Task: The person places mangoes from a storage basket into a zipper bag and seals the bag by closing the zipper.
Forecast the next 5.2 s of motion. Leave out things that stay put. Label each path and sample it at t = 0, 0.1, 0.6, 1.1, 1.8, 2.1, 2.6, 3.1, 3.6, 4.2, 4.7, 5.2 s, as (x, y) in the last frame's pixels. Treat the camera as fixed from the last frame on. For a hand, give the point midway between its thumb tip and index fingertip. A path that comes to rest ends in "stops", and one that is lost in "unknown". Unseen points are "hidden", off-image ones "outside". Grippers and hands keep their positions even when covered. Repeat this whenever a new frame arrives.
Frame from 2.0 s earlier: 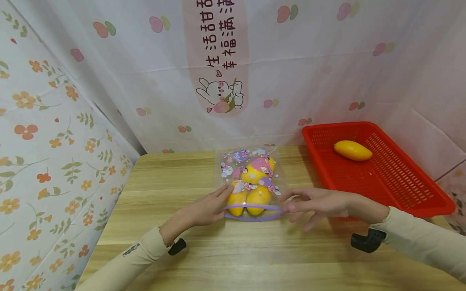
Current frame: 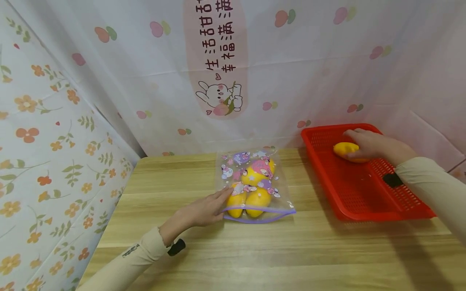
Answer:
yellow mango: (352, 152) (352, 152) (352, 152) (351, 153) (351, 154) (354, 157) (354, 153) (347, 152) (343, 155) (345, 156) (347, 159) (345, 162)
right hand: (348, 147) (349, 147) (350, 148) (352, 153) (352, 155) (356, 157) (356, 153) (351, 153) (347, 157) (350, 158) (354, 162) (351, 163)

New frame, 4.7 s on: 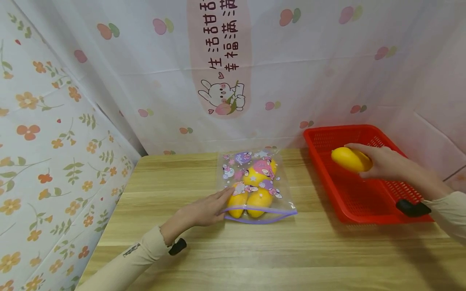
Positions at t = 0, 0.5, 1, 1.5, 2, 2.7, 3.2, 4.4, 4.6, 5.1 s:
yellow mango: (351, 160) (349, 163) (348, 161) (341, 163) (337, 163) (325, 166) (318, 170) (305, 185) (304, 188) (297, 199)
right hand: (357, 163) (354, 164) (351, 163) (345, 164) (345, 164) (333, 167) (325, 172) (313, 186) (311, 189) (303, 199)

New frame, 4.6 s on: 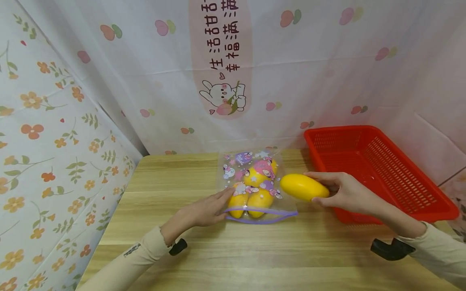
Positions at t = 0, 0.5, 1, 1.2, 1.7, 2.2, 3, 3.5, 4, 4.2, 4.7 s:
yellow mango: (304, 188) (297, 199) (293, 204) (290, 207) (284, 217) (275, 231) (273, 229) (272, 229) (271, 228) (270, 226) (268, 225)
right hand: (311, 189) (304, 198) (299, 204) (297, 206) (291, 216) (283, 229) (280, 227) (280, 232) (276, 231) stops

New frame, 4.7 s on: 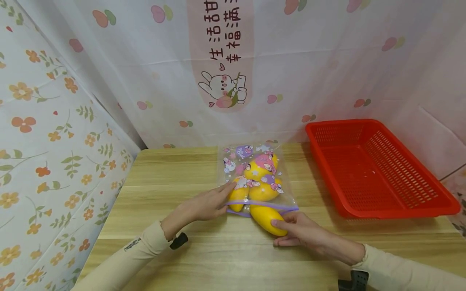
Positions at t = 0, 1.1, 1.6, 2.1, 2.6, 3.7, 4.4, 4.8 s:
yellow mango: (269, 220) (260, 220) (257, 218) (254, 215) (253, 211) stops
right hand: (275, 224) (269, 239) (265, 236) (261, 233) (257, 231) (256, 229) (254, 233) (253, 236)

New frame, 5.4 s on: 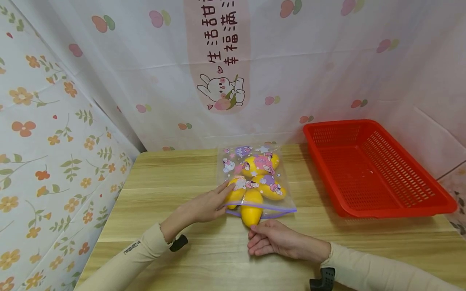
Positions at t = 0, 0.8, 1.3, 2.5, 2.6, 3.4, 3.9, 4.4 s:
yellow mango: (252, 208) (253, 202) (253, 203) (254, 199) (255, 198) (255, 195) stops
left hand: (233, 197) (233, 197) (233, 197) (233, 197) (233, 197) (231, 200) (228, 200) (220, 195)
right hand: (252, 235) (253, 227) (252, 231) (252, 226) (252, 224) (252, 222) (251, 225) (255, 227)

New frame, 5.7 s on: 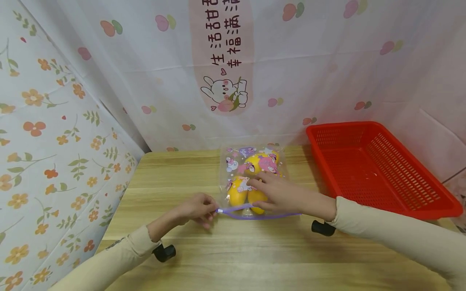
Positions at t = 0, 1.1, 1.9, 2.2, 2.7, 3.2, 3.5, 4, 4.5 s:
right hand: (252, 197) (227, 210) (226, 207) stops

